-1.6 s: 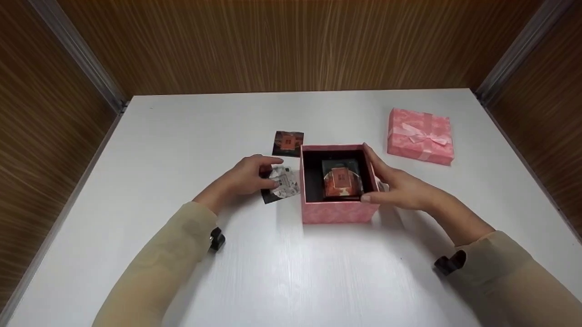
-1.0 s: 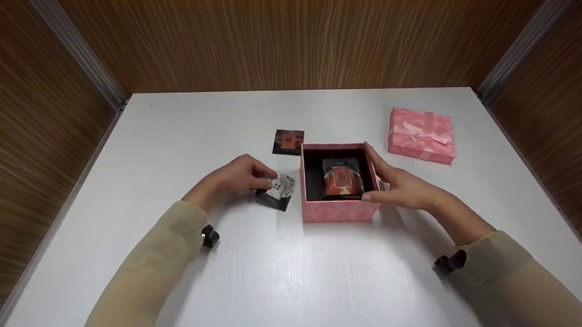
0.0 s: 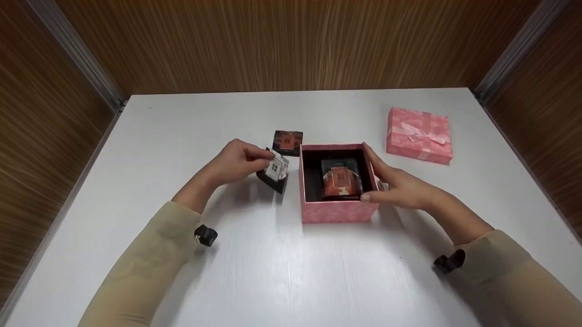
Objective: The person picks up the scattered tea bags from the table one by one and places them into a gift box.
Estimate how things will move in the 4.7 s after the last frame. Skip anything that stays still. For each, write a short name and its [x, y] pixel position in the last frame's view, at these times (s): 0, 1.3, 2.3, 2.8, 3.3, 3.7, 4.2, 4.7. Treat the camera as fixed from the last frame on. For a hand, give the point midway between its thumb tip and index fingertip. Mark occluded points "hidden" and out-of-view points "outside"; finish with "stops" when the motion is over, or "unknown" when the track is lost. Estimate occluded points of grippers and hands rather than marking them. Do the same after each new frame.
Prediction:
white and black tea bag packet: [275, 171] [324, 164] [339, 175] stops
left hand: [276, 159] [328, 159] [337, 177] [340, 180] [345, 180] [343, 180] [352, 164] [317, 114]

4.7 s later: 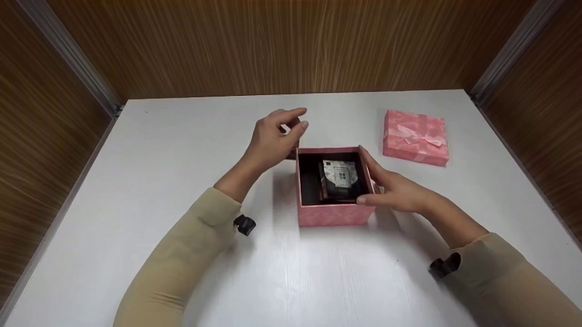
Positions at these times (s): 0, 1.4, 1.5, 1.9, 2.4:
dark tea bag packet with orange-red label: hidden [280, 158] [279, 161] [273, 170] [270, 169]
left hand: [312, 117] [285, 160] [284, 162] [279, 165] [276, 160]

